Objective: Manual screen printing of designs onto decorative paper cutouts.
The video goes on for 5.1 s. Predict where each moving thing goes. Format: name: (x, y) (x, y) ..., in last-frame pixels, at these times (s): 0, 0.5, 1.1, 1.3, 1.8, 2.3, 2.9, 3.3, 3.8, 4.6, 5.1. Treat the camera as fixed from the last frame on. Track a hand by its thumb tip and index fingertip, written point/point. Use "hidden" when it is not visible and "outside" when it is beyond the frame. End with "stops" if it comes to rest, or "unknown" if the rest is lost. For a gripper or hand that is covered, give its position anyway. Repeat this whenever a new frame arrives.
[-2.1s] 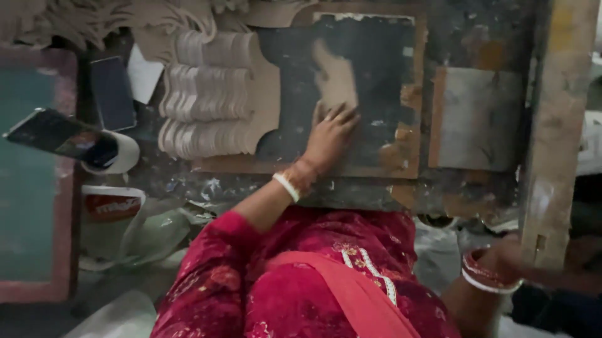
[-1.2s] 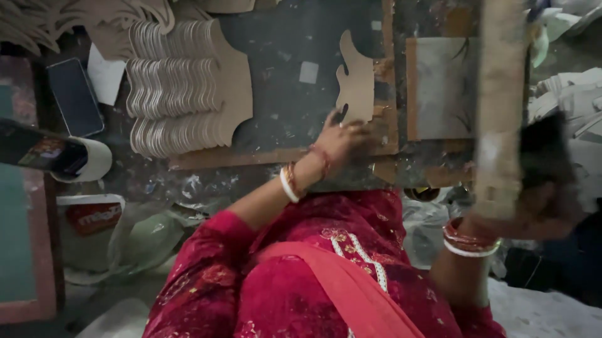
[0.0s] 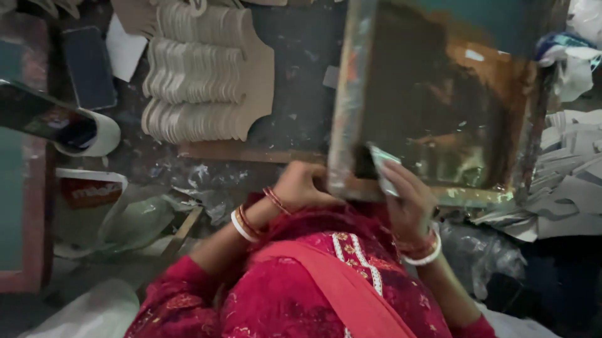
wooden screen printing frame: (442, 84) (568, 90) (556, 86) (553, 84) (551, 112) (548, 124) (444, 93) (431, 91) (440, 91) (504, 99) (570, 100)
small flat squeegee: (382, 169) outside (589, 193) (583, 193) (592, 190) (587, 201) (411, 156) (387, 154) (379, 68) (510, 175) hidden
beige wing-shaped cutout: hidden hidden (266, 70) (263, 73) (372, 62) (384, 94) hidden hidden hidden (390, 94) (388, 95)
left hand: (340, 203)/(330, 183) (387, 87)/(384, 85) (274, 111)/(276, 94) (276, 95)/(274, 93) (379, 98)/(385, 92) (365, 148)/(393, 131) (330, 164)/(328, 160) (332, 189)/(308, 175) (331, 193)/(310, 178) (374, 174)/(386, 142) (373, 88)/(369, 83)
right hand: (387, 184)/(385, 169) (564, 227)/(594, 230) unknown

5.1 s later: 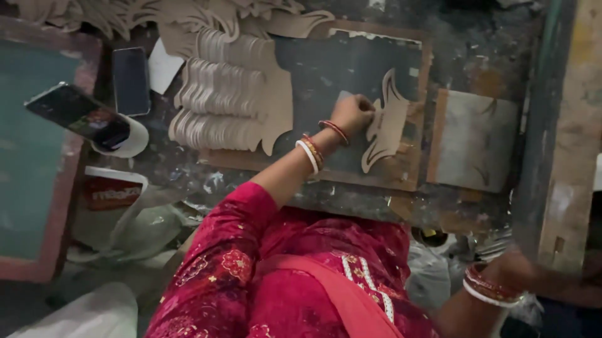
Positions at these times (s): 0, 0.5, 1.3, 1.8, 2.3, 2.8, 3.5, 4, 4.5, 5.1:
wooden screen printing frame: (560, 131) (556, 116) (557, 129) (557, 136) (551, 142) (558, 158) (435, 113) (432, 111) (489, 112) (532, 128)
small flat squeegee: hidden hidden hidden hidden hidden hidden (376, 125) (369, 161) (502, 186) hidden
beige wing-shaped cutout: (388, 120) (270, 5) hidden hidden hidden hidden hidden hidden hidden hidden
beige wing-shaped cutout: hidden hidden (264, 88) (263, 83) (368, 77) (382, 109) hidden hidden (380, 106) (225, 14)
left hand: (374, 113)/(371, 108) (277, 26)/(265, 15) (303, 130)/(298, 121) (291, 111)/(289, 92) (368, 116)/(376, 107) (378, 148)/(391, 142) (327, 201)/(313, 187) (323, 202)/(313, 187) (365, 168)/(369, 140) (249, 27)/(241, 12)
right hand: (559, 247)/outside (561, 219)/outside unknown

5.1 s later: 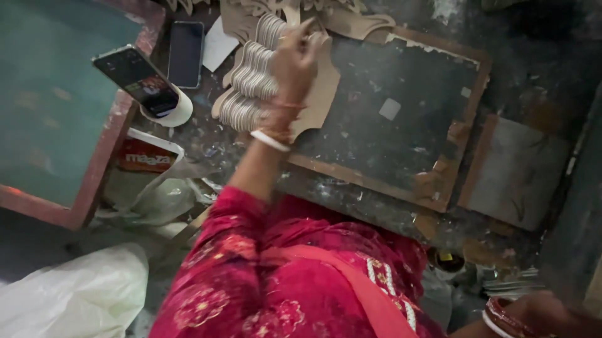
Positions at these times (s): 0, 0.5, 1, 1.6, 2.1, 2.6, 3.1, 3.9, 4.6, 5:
wooden screen printing frame: (581, 188) (586, 180) (595, 190) outside outside (504, 141) (484, 144) (580, 165) (594, 190) outside
small flat squeegee: hidden hidden hidden hidden hidden (439, 195) (430, 119) outside hidden hidden
beige wing-shaped cutout: hidden hidden (339, 89) (421, 113) (425, 137) hidden hidden (434, 134) hidden hidden
beige wing-shaped cutout: hidden hidden hidden hidden hidden hidden hidden hidden (348, 86) (430, 106)
left hand: (322, 36)/(317, 21) (330, 90)/(316, 60) (346, 135)/(351, 115) (409, 153)/(424, 143) (415, 179)/(430, 168) (383, 200)/(383, 197) (354, 213)/(342, 198) (422, 128)/(417, 122) (355, 126)/(357, 114) (421, 146)/(434, 139)
right hand: (555, 235)/(573, 228) (545, 275)/(571, 277) unknown

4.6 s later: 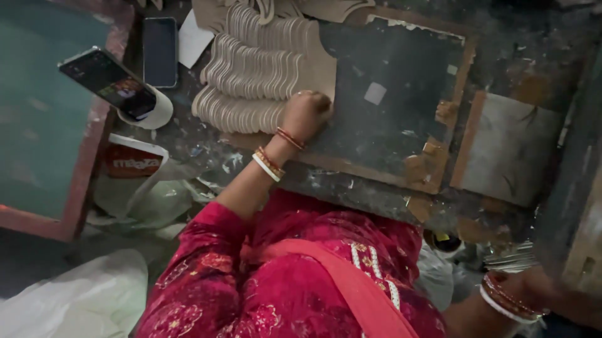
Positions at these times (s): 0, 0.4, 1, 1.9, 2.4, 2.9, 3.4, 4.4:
wooden screen printing frame: (578, 164) (592, 162) (588, 174) (465, 126) (486, 121) (600, 151) (583, 158) (596, 175)
small flat squeegee: hidden hidden outside (409, 103) (419, 198) hidden hidden hidden
beige wing-shaped cutout: (320, 79) (407, 92) (411, 120) hidden hidden (419, 112) hidden hidden
beige wing-shaped cutout: hidden hidden hidden hidden hidden hidden (319, 74) (414, 116)
left hand: (331, 119)/(332, 107) (402, 134)/(414, 125) (398, 164)/(419, 157) (342, 206)/(331, 190) (370, 226)/(369, 205) (409, 97)/(406, 98) (325, 119)/(332, 103) (404, 158)/(415, 155)
right hand: (556, 251)/(572, 250) (601, 281)/outside outside (405, 117)/(402, 103) (427, 214)/(426, 196) (593, 274)/outside (576, 237)/outside (578, 276)/outside

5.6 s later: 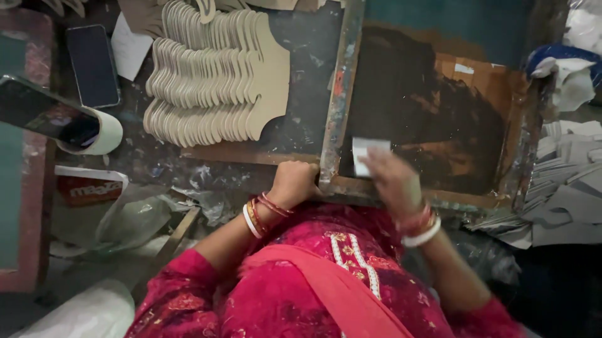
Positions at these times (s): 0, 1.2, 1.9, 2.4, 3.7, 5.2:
wooden screen printing frame: (440, 94) (563, 117) (559, 125) (542, 119) (456, 86) (559, 106)
small flat squeegee: (371, 157) hidden (598, 199) (577, 190) (386, 166) (590, 194)
beige wing-shaped cutout: hidden (279, 69) (389, 61) (385, 94) hidden hidden
left hand: (325, 188)/(312, 179) (296, 108)/(292, 86) (385, 104)/(398, 94) (381, 145)/(391, 136) (346, 197)/(331, 182) (355, 125)/(366, 116)
right hand: (378, 166)/(362, 153) (585, 242)/outside (577, 238)/outside (558, 224)/(583, 231) (393, 184)/(386, 167) (544, 222)/(589, 244)

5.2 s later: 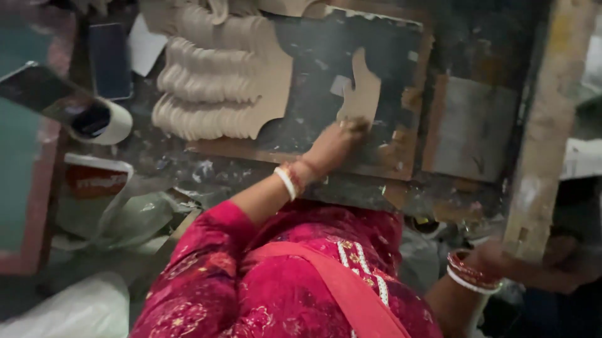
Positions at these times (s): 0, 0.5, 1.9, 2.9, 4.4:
wooden screen printing frame: (546, 127) (537, 136) (432, 108) (482, 109) (528, 140)
small flat squeegee: (576, 211) (571, 210) (378, 67) (484, 191) (561, 219)
beige wing-shaped cutout: (361, 99) (386, 107) hidden (385, 105) hidden
left hand: (353, 138)/(364, 130) (383, 145)/(389, 144) (329, 198)/(311, 185) (371, 106)/(365, 99) (328, 160)/(334, 149)
right hand: (533, 238)/(575, 260) (536, 230)/(571, 245) (380, 75)/(378, 64) (482, 206)/(500, 195) (530, 238)/(561, 247)

